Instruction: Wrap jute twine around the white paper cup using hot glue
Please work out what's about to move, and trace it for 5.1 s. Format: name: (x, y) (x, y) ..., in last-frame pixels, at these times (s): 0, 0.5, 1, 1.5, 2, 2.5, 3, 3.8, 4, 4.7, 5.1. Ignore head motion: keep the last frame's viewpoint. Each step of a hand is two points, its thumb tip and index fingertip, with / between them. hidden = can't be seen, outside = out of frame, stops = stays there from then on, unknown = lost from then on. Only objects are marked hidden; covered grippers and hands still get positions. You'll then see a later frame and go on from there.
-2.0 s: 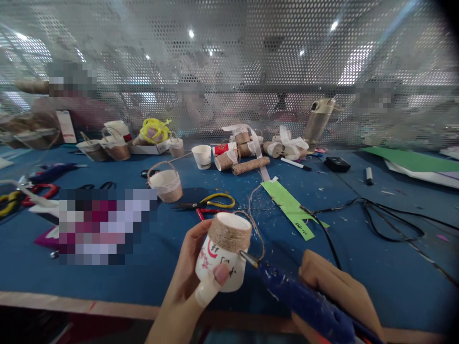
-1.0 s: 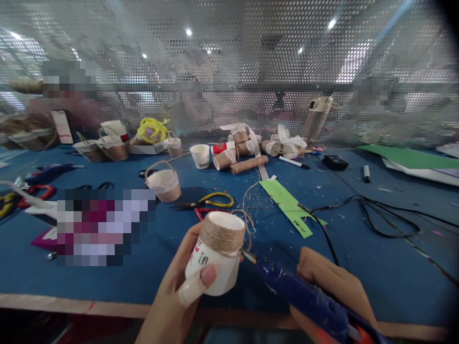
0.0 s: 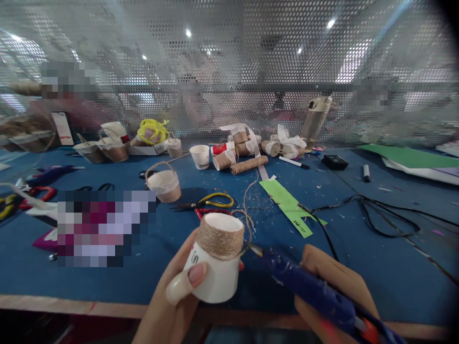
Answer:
white paper cup partly wrapped in twine: (216, 257) (227, 261) (227, 257) (230, 262) (231, 264) (233, 266) (234, 268) stops
blue hot glue gun: (316, 293) (306, 271) (329, 271) (314, 274) (319, 272) (309, 270) (308, 268) (310, 269) (312, 268) (319, 268) (317, 269)
jute twine strand: (248, 222) (249, 208) (264, 228) (263, 226) (264, 227) (263, 226) (262, 226) (260, 218) (251, 211) stops
left hand: (211, 255)/(222, 225) (224, 263)/(226, 232) (232, 258)/(224, 232) (226, 257)/(228, 233) (228, 260)/(229, 234) (228, 263)/(230, 234) (231, 265)/(233, 236) (234, 265)/(235, 235) (233, 264)/(233, 236) (233, 267)/(233, 237) (236, 267)/(234, 238)
right hand: (302, 279)/(325, 307) (263, 269)/(267, 253) (270, 267)/(280, 272) (267, 267)/(273, 269) (270, 264)/(273, 266) (270, 262)/(273, 266) (268, 262)/(273, 266) (272, 268)/(278, 260) (275, 262)/(277, 259) (276, 258)/(281, 262) (276, 261)/(279, 262)

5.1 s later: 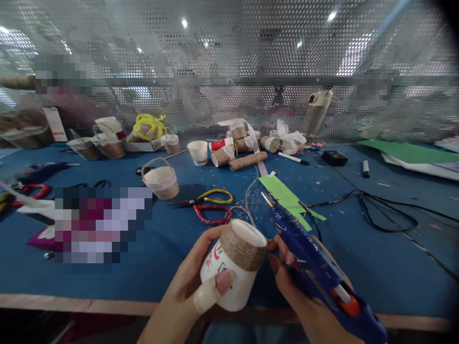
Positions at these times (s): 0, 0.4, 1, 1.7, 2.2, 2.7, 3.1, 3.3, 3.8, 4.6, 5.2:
white paper cup partly wrapped in twine: (235, 264) (236, 264) (235, 264) (236, 263) (235, 262) (235, 261) (233, 258) (232, 258) (223, 252) (218, 250) (216, 253)
blue hot glue gun: (317, 265) (309, 265) (298, 273) (314, 266) (318, 267) (319, 267) (317, 267) (314, 266) (306, 265) (301, 268) (298, 268)
left hand: (235, 264)/(233, 235) (237, 265)/(233, 234) (239, 265)/(236, 238) (239, 265)/(232, 234) (238, 265)/(232, 235) (233, 264)/(229, 232) (233, 261)/(231, 229) (231, 261)/(230, 228) (216, 248)/(224, 224) (213, 245)/(225, 222) (216, 249)/(226, 222)
right hand: (276, 257)/(279, 258) (273, 257)/(279, 265) (273, 263)/(275, 271) (274, 261)/(282, 264) (277, 268)/(279, 268) (275, 257)/(279, 264) (270, 259)/(281, 266) (269, 258)/(277, 262) (267, 258)/(279, 268) (267, 260)/(276, 269) (266, 260)/(273, 270)

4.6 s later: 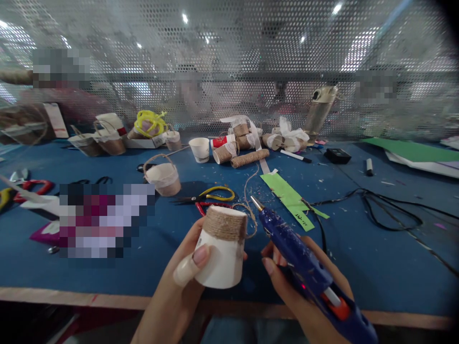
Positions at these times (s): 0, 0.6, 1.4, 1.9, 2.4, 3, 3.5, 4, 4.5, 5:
white paper cup partly wrapped in twine: (222, 247) (220, 250) (239, 277) (231, 266) (229, 262) (220, 273) (221, 259) (219, 253) (219, 249) (218, 245)
blue hot glue gun: (304, 266) (301, 265) (298, 266) (323, 276) (321, 275) (319, 275) (323, 280) (313, 279) (308, 297) (304, 295)
jute twine strand: (248, 208) (248, 208) (258, 196) (265, 224) (264, 226) (264, 229) (267, 230) (248, 207) stops
left hand: (216, 241)/(228, 219) (219, 245)/(229, 218) (232, 275)/(237, 230) (221, 260)/(226, 225) (223, 258)/(230, 220) (199, 263)/(227, 226) (213, 264)/(226, 221) (217, 256)/(224, 218) (215, 251)/(221, 218) (223, 244)/(213, 218)
right hand: (270, 257)/(279, 266) (269, 257)/(276, 267) (273, 266)/(270, 262) (272, 260)/(283, 272) unknown

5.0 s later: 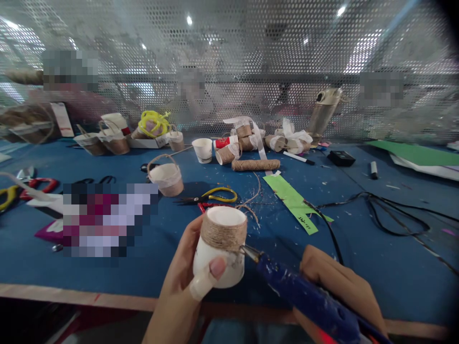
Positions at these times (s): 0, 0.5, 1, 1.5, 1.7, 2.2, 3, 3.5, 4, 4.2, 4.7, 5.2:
white paper cup partly wrapped in twine: (221, 247) (223, 242) (219, 245) (219, 249) (221, 249) (218, 252) (232, 255) (235, 262) (235, 264) (236, 266) (237, 266) (235, 260)
blue hot glue gun: (308, 300) (308, 301) (309, 296) (310, 297) (311, 298) (317, 294) (326, 274) (321, 265) (318, 264) (316, 262) (316, 259) (338, 299)
jute twine strand: (251, 208) (251, 208) (251, 208) (251, 208) (251, 208) (251, 208) (258, 219) (255, 210) stops
left hand: (227, 246)/(217, 219) (232, 245)/(210, 217) (221, 246)/(211, 220) (216, 246)/(217, 219) (218, 246)/(219, 221) (212, 247)/(219, 220) (233, 256)/(225, 225) (232, 258)/(231, 227) (234, 259)/(232, 229) (235, 262)/(233, 231) (243, 276)/(236, 233) (247, 264)/(235, 228)
right hand: (295, 273)/(321, 303) (296, 272)/(321, 306) (298, 271)/(322, 303) (299, 271)/(326, 303) (298, 275)/(324, 305) (301, 280)/(327, 305) (271, 269)/(287, 279) (270, 269)/(278, 276) (267, 268)/(279, 271) (267, 264)/(278, 272) (268, 261)/(283, 271) (305, 284)/(319, 304)

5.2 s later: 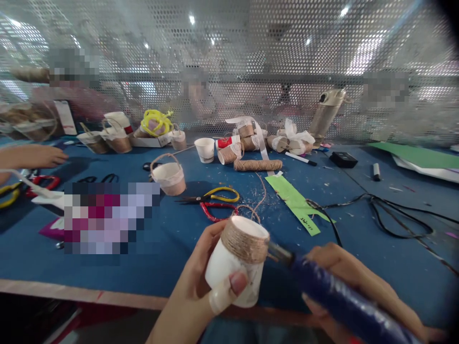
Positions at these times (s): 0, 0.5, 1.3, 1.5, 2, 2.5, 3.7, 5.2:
blue hot glue gun: (341, 300) (323, 307) (321, 306) (323, 305) (320, 305) (318, 303) (320, 304) (322, 306)
right hand: (307, 285)/(322, 305) (298, 277)/(321, 308) (298, 276)/(327, 306) (299, 277)/(331, 308) (296, 273)/(326, 305) (296, 275)/(319, 303) (298, 277)/(319, 306) (300, 278)/(320, 307)

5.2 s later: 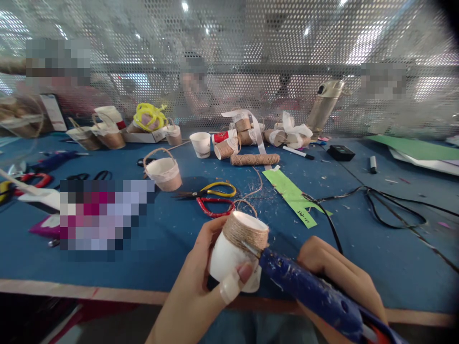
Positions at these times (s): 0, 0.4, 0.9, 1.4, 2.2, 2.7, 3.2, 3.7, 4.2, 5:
blue hot glue gun: (316, 295) (316, 294) (317, 294) (319, 295) (327, 293) (325, 292) (324, 292) (325, 293) (328, 295) (330, 299)
left hand: (253, 253)/(237, 224) (251, 252)/(234, 223) (250, 249)/(231, 221) (253, 252)/(233, 222) (243, 247)/(227, 220) (243, 245)/(227, 220) (245, 245)/(228, 220) (248, 248)/(230, 221) (249, 248)/(232, 222) (251, 250)/(233, 223)

